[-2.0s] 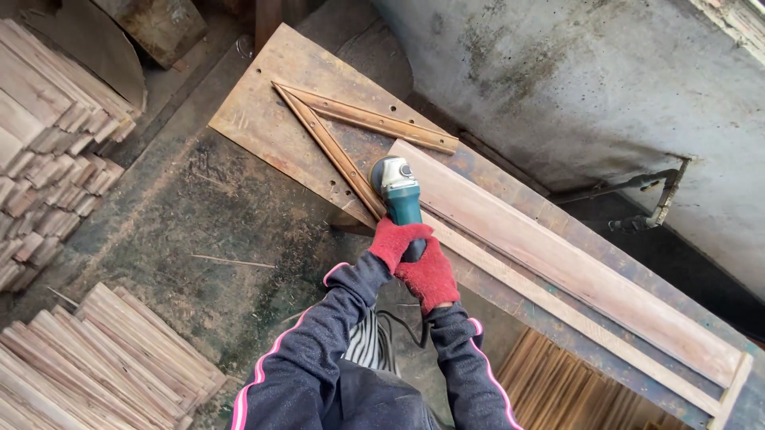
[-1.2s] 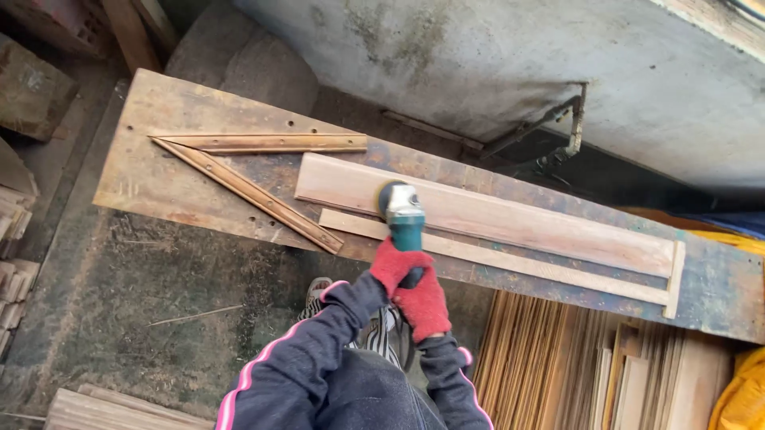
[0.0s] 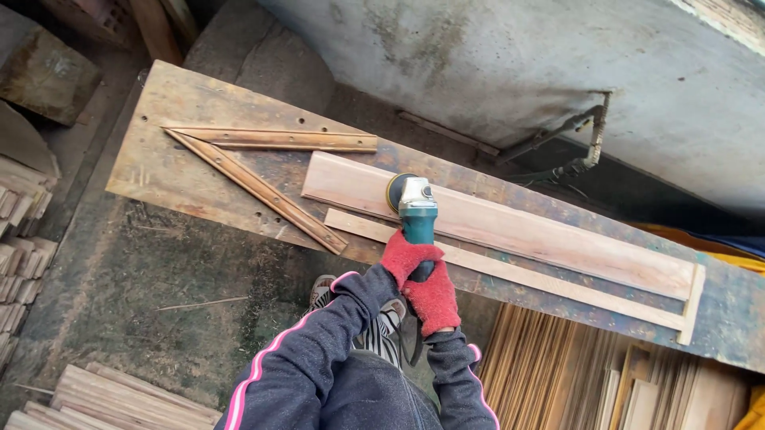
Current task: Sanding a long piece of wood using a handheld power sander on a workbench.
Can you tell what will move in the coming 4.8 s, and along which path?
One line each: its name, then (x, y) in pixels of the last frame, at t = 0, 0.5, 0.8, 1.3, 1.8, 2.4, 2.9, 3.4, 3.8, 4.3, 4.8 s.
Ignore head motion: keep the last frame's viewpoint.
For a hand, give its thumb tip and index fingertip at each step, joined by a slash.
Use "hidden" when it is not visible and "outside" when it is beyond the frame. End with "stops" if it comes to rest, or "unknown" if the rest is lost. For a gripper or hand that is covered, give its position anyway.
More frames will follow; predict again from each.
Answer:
teal power sander: (417, 216) (404, 214) (490, 237) (485, 239) (389, 208) (390, 204) (512, 243) (487, 245) (464, 234) (391, 206) (339, 187)
left hand: (441, 256)/(421, 237) (434, 249)/(414, 234) (507, 277)/(487, 254) (503, 280)/(485, 257) (418, 246)/(398, 228) (420, 237)/(400, 223) (529, 284)/(508, 259) (515, 286)/(493, 264) (484, 275)/(465, 253) (419, 242)/(396, 226) (376, 220)/(354, 208)
right hand: (401, 282)/(425, 263) (393, 282)/(418, 260) (464, 296)/(486, 282) (459, 300)/(483, 287) (370, 273)/(403, 252) (381, 272)/(406, 251) (485, 302)/(505, 291) (468, 309)/(491, 293) (442, 300)/(468, 281) (372, 272)/(403, 252) (326, 255)/(358, 233)

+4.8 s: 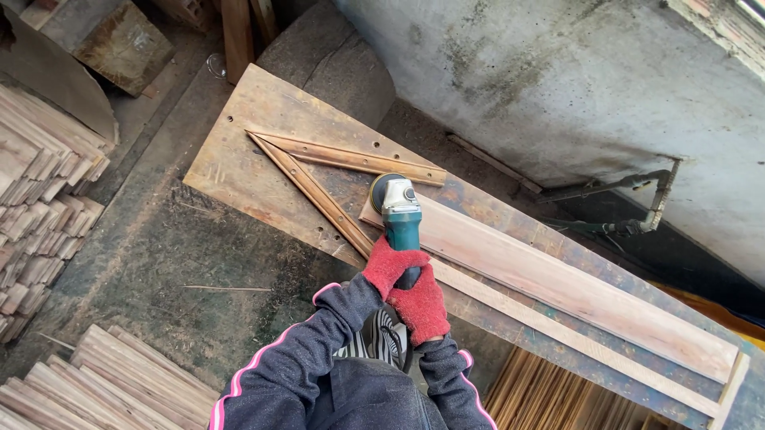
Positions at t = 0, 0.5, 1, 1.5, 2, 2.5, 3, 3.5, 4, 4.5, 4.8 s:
teal power sander: (402, 220) (469, 255) (557, 312) (508, 294) (440, 256) (394, 237) (494, 267) (578, 313) (530, 280) (516, 278) (524, 277)
left hand: (434, 260)/(409, 240) (486, 295)/(465, 270) (567, 358)/(547, 329) (523, 341)/(506, 314) (458, 300)/(441, 278) (428, 277)/(406, 257) (518, 313)/(491, 285) (598, 361)/(570, 326) (556, 325)/(530, 300) (540, 321)/(520, 299) (544, 318)/(523, 297)
right hand: (382, 288)/(413, 268) (436, 316)/(466, 301) (512, 363)/(536, 354) (469, 357)/(502, 340) (414, 329)/(448, 303) (379, 309)/(412, 282) (468, 331)/(493, 315) (543, 368)/(563, 357) (510, 349)/(529, 330) (492, 347)/(518, 326) (494, 345)/(520, 323)

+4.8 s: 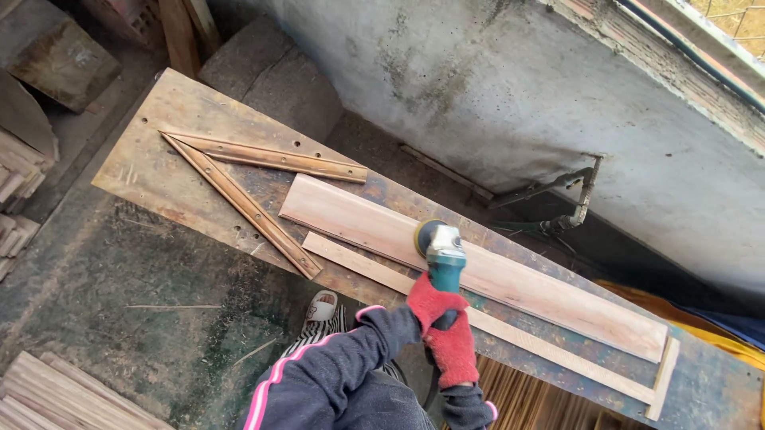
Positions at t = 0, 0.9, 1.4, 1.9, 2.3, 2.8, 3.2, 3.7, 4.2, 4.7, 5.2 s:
teal power sander: (445, 264) (401, 243) (384, 237) (335, 222) (319, 214) (394, 240) (363, 233) (444, 261) (464, 269) (464, 286) (434, 283)
left hand: (459, 301)/(444, 283) (424, 274)/(409, 259) (404, 269)/(390, 255) (362, 254)/(350, 240) (359, 244)/(339, 228) (419, 277)/(400, 257) (398, 268)/(379, 252) (459, 301)/(446, 282) (479, 308)/(464, 290) (482, 331)/(464, 306) (451, 326)/(437, 302)
right hand: (418, 333)/(447, 310) (394, 316)/(422, 282) (374, 314)/(405, 275) (332, 301)/(363, 264) (319, 286)/(348, 256) (375, 311)/(406, 283) (354, 306)/(384, 277) (417, 330)/(447, 306) (438, 336)/(465, 316) (434, 356)/(467, 327) (405, 353)/(439, 328)

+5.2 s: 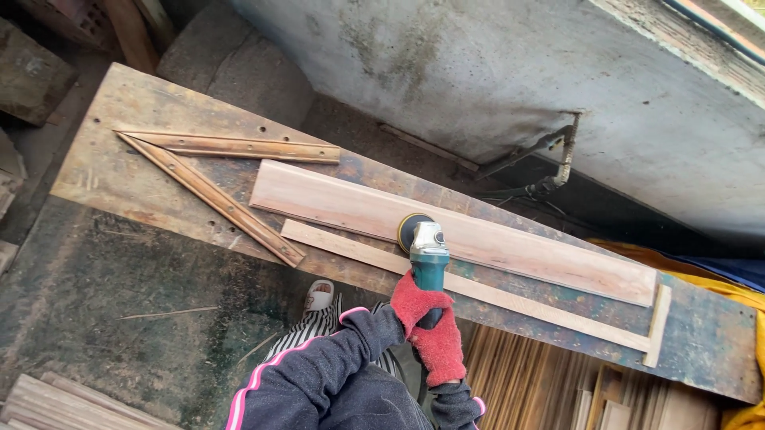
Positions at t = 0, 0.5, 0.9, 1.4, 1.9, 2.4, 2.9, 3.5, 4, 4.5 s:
teal power sander: (428, 260) (387, 247) (351, 234) (304, 214) (364, 229) (313, 214) (325, 219) (289, 220) (403, 245) (357, 234)
left hand: (447, 300)/(432, 278) (406, 287)/(395, 271) (371, 272)/(362, 256) (325, 251)/(318, 238) (374, 266)/(365, 248) (344, 252)/(329, 233) (344, 256)/(332, 238) (328, 254)/(311, 240) (418, 286)/(404, 267) (385, 275)/(367, 259)
right hand: (404, 332)/(437, 304) (368, 321)/(403, 290) (333, 309)/(370, 277) (290, 291)/(327, 256) (333, 301)/(373, 271) (291, 282)/(328, 260) (290, 282)/(327, 264) (278, 291)/(310, 267) (373, 307)/(398, 295) (342, 300)/(368, 281)

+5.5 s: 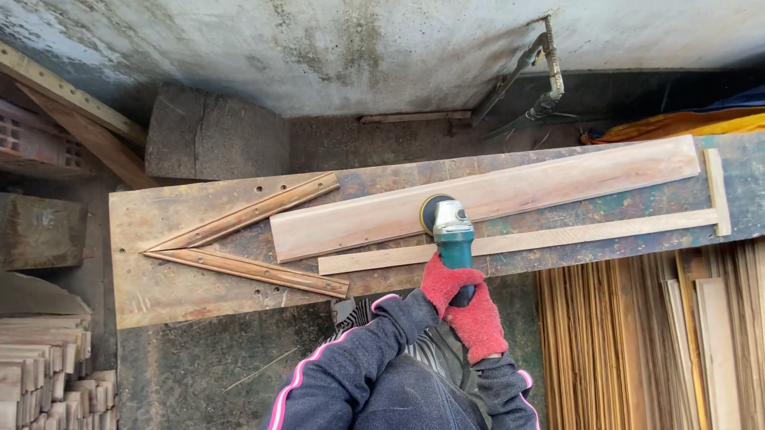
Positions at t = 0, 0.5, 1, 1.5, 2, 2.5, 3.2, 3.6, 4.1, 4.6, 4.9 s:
teal power sander: (453, 240) (394, 250) (412, 233) (356, 241) (336, 249) (444, 231) (751, 319) (733, 313) (690, 271) (651, 270) (625, 255)
long wide pale wooden plank: (488, 196) (488, 196) (488, 196) (488, 196) (488, 196) (488, 196) (435, 191) (435, 199) (502, 203) (496, 212) (456, 220)
left hand: (485, 275)/(461, 255) (426, 282)/(410, 266) (437, 266)/(422, 251) (387, 273)/(373, 259) (368, 275)/(360, 267) (486, 262)/(458, 247) (516, 173)/(501, 155) (512, 188)/(504, 164) (312, 211)/(280, 203) (282, 236)/(262, 230) (341, 234)/(315, 221)
right hand: (440, 307)/(465, 287) (402, 325)/(426, 289) (411, 309)/(437, 272) (367, 319)/(391, 277) (355, 323)/(378, 283) (440, 300)/(461, 278) (676, 332)/(696, 333) (662, 327)/(685, 326) (621, 308)/(631, 296) (590, 313)/(585, 305) (575, 302)/(593, 289)

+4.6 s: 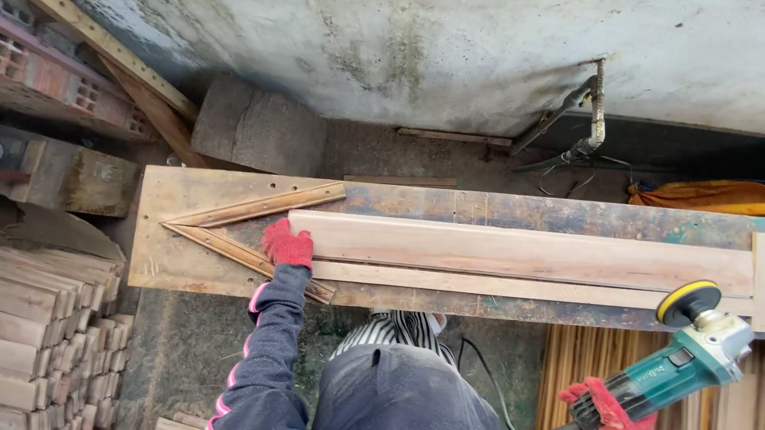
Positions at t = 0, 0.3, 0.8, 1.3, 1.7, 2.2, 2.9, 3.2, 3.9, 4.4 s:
teal power sander: (679, 365) (645, 345) (594, 289) (580, 294) (574, 297) (563, 291) (535, 279) (541, 279) (530, 277) (562, 284)
long wide pale wooden plank: (521, 254) (474, 256) (511, 257) stops
left hand: (302, 234)/(285, 223) (351, 248)/(329, 230) (634, 340)/(602, 317) (617, 335)/(598, 318) (612, 341)/(592, 321) (602, 336)/(582, 314) (571, 321)/(554, 302) (573, 316)/(557, 303) (565, 317)/(548, 300) (595, 327)/(577, 309)
right hand: (595, 392)/(592, 380) (574, 380)/(600, 370) (570, 361)/(598, 340) (565, 367)/(594, 337) (552, 370)/(584, 344) (545, 365)/(576, 339) (524, 356)/(555, 324) (525, 353)/(555, 322) (519, 354)/(549, 323) (539, 359)/(570, 332)

